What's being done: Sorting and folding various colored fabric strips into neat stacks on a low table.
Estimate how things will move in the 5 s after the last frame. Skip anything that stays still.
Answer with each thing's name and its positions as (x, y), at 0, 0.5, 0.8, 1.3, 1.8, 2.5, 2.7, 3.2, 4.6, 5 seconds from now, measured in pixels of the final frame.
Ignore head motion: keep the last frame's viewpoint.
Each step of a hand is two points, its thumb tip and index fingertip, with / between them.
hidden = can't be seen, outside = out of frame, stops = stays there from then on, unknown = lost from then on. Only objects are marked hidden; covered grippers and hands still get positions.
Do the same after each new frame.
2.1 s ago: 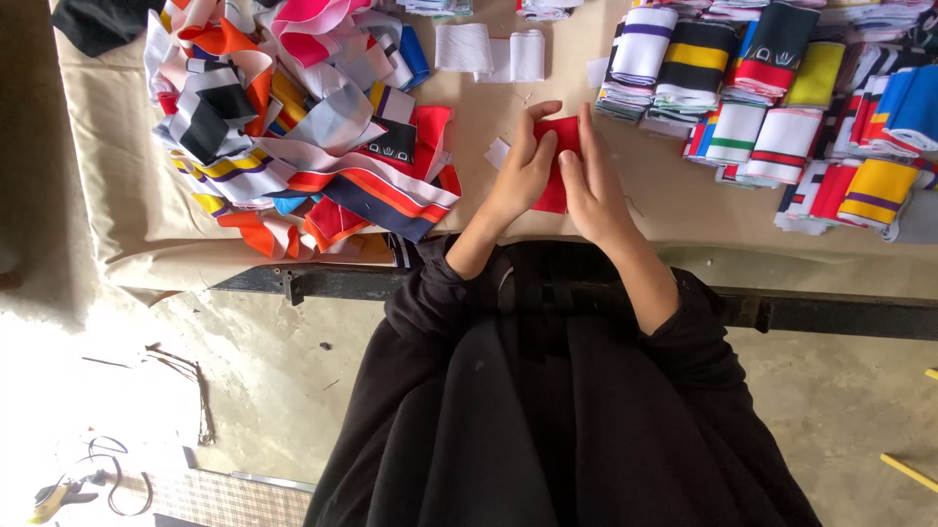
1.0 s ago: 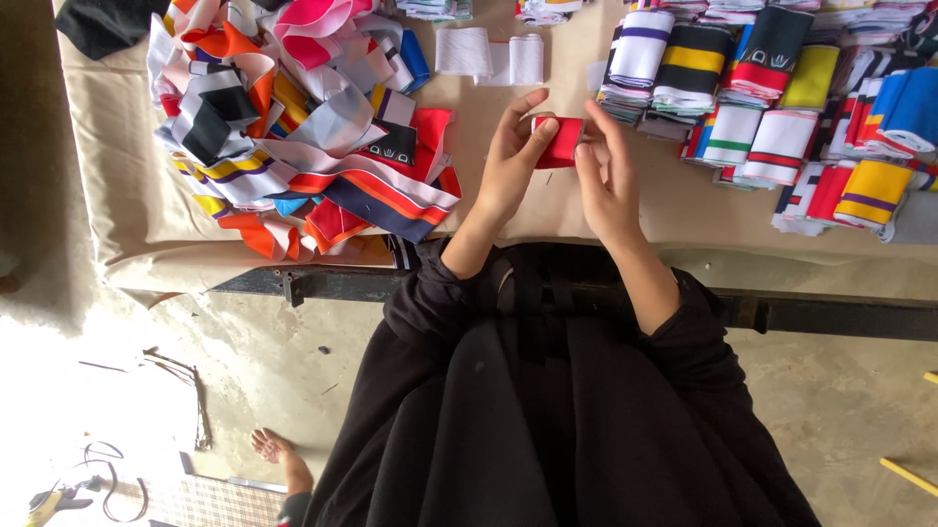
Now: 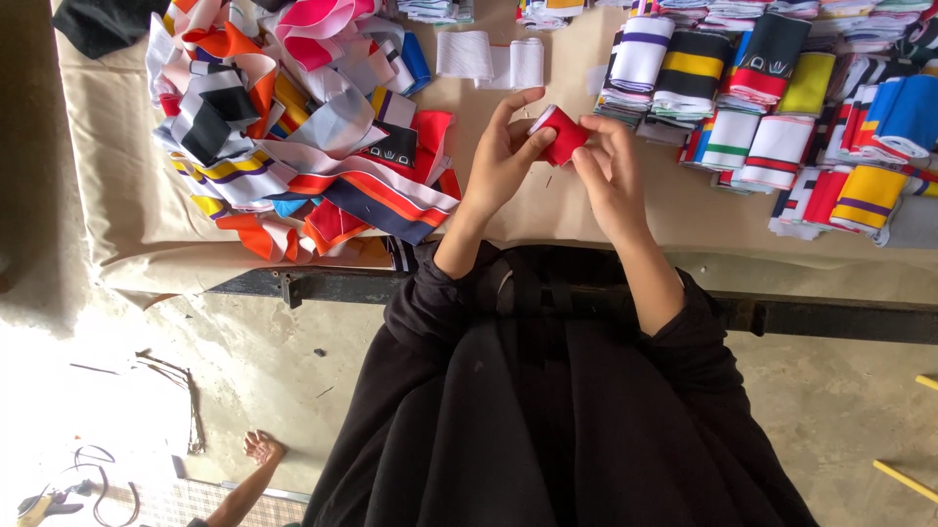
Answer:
red fabric strip: (558, 135) (569, 139) (570, 138) (571, 141) (574, 138) (590, 140) (589, 138) (586, 139) (586, 142) (751, 20)
left hand: (549, 134)/(539, 94) (559, 144)/(547, 97) (556, 140)/(542, 86) (555, 137)/(541, 89) (557, 135)/(539, 92) (587, 148)/(572, 106) (592, 151)/(583, 112) (588, 151)/(578, 107) (575, 136)/(554, 91) (569, 146)/(552, 89)
right hand: (577, 156)/(584, 121) (580, 154)/(591, 118) (578, 155)/(584, 135) (577, 154)/(584, 134) (582, 151)/(592, 133) (599, 153)/(603, 118) (609, 162)/(606, 124) (606, 164)/(597, 124) (593, 165)/(597, 154) (742, 59)/(760, 56)

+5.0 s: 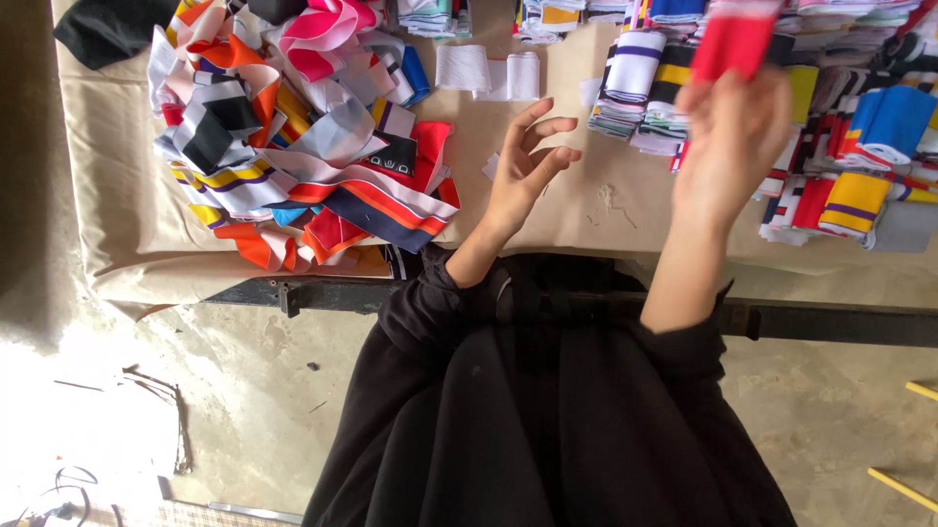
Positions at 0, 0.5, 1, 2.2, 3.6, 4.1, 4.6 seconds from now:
red fabric strip: (733, 42) (767, 6) hidden hidden outside stops
left hand: (565, 158)/(549, 105) (563, 156)/(555, 112) (556, 149)/(552, 110) (553, 149)/(560, 113) (484, 128)/(463, 88) (441, 115)/(399, 90) (406, 116)/(392, 86)
right hand: (725, 78)/(741, 75) outside outside outside (552, 162)/(528, 148) (552, 163)/(532, 149) (546, 166)/(524, 156)

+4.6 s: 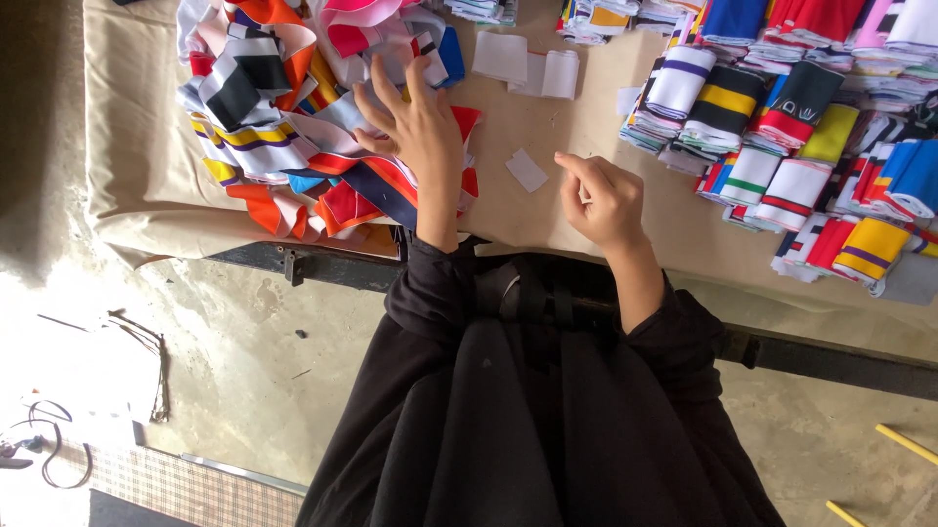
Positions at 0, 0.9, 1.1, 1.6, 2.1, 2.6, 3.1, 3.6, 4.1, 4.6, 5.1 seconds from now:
white fabric strip with black stripe: (427, 62) (541, 148) (535, 149) (504, 160) (578, 206) (545, 166) (570, 223) (567, 197) (571, 200) (560, 197) (563, 199)
left hand: (436, 95)/(426, 62) (518, 115)/(528, 108) (515, 110)/(525, 101) (426, 111)/(419, 90) (547, 158)/(582, 176) (547, 126)/(553, 117) (575, 138)/(576, 132) (589, 149)/(598, 122) (591, 149)/(606, 120) (557, 139)/(568, 106) (574, 149)/(590, 116)
right hand: (580, 168)/(561, 155) (550, 183)/(565, 124) (537, 209)/(534, 169) (577, 180)/(561, 165) (561, 213)/(558, 202) (569, 177)/(577, 153) (597, 286)/(559, 299) (580, 179)/(584, 179) (590, 165)/(591, 166) (565, 236)/(626, 242) (565, 267)/(593, 259)

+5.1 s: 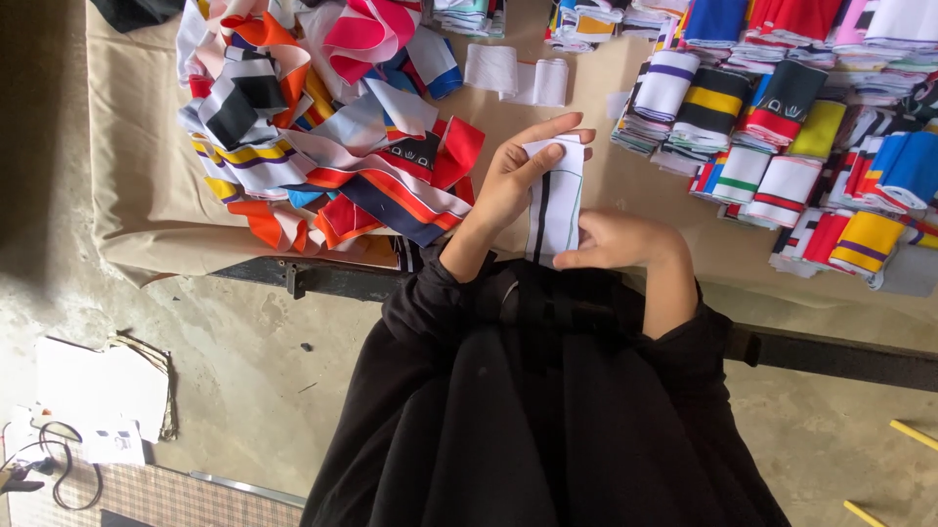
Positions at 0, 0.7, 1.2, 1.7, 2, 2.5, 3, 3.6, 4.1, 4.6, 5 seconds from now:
left hand: (560, 149)/(575, 116) (566, 144)/(584, 114) (566, 151)/(563, 93) (567, 156)/(552, 89) (556, 161)/(552, 93) (553, 140)/(564, 149) (565, 151)/(560, 146) (553, 159)/(564, 150) (544, 137)/(555, 153) (550, 143)/(565, 135) (550, 153)/(563, 135)
right hand: (558, 266)/(586, 257) (571, 168)/(577, 183) (574, 166)/(589, 175) (580, 162)/(581, 148) (603, 173)/(578, 159) (611, 153)/(586, 165) (615, 154)/(610, 122) (599, 151)/(584, 147) (603, 152)/(576, 157) (585, 158)/(585, 154) (592, 152)/(589, 148)

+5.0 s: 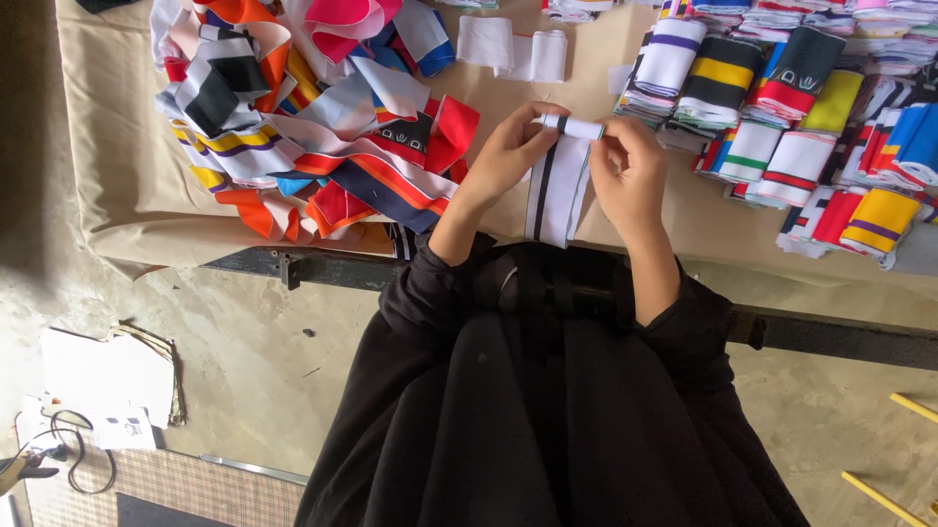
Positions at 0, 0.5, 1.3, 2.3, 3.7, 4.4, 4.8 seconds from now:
white fabric strip with black stripe: (560, 174) (558, 180) (568, 171) (567, 144) (574, 135) (570, 128) (565, 132)
left hand: (551, 134)/(565, 113) (558, 137)/(558, 101) (550, 122)/(572, 112) (553, 131)/(554, 87) (566, 126)/(576, 104) (564, 129)/(560, 88) (566, 132)/(554, 81)
right hand: (596, 132)/(592, 128) (596, 141)/(584, 107) (595, 160)/(578, 135) (581, 153)/(598, 98) (587, 140)/(593, 103) (597, 143)/(591, 101) (576, 149)/(580, 127)

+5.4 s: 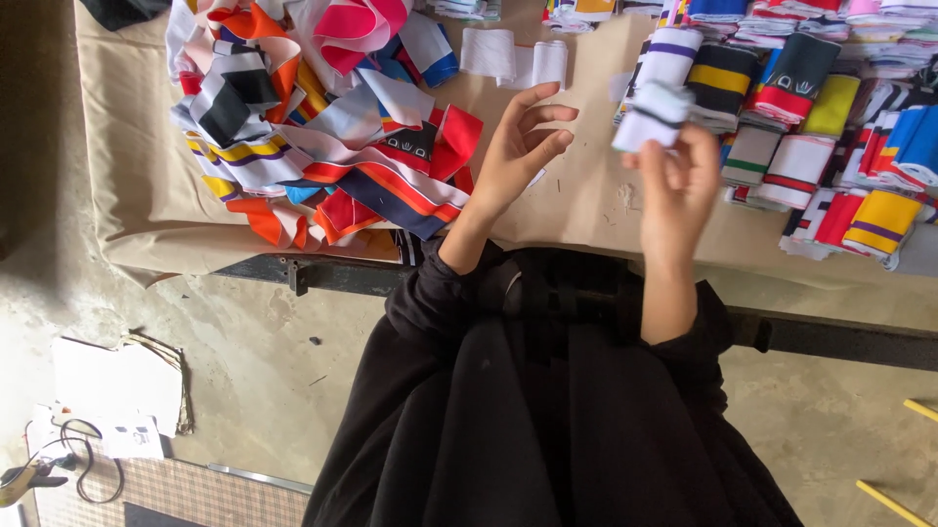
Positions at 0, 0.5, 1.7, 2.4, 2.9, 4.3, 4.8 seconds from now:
white fabric strip with black stripe: (652, 119) (738, 73) (801, 68) (804, 73) (797, 70) (806, 71) (810, 66)
right hand: (643, 147)/(662, 125) (731, 105)/(765, 81) (821, 97)/(839, 93) (811, 107)/(832, 107) (780, 124)/(822, 79) (771, 95)/(804, 72) (770, 92)/(802, 62)

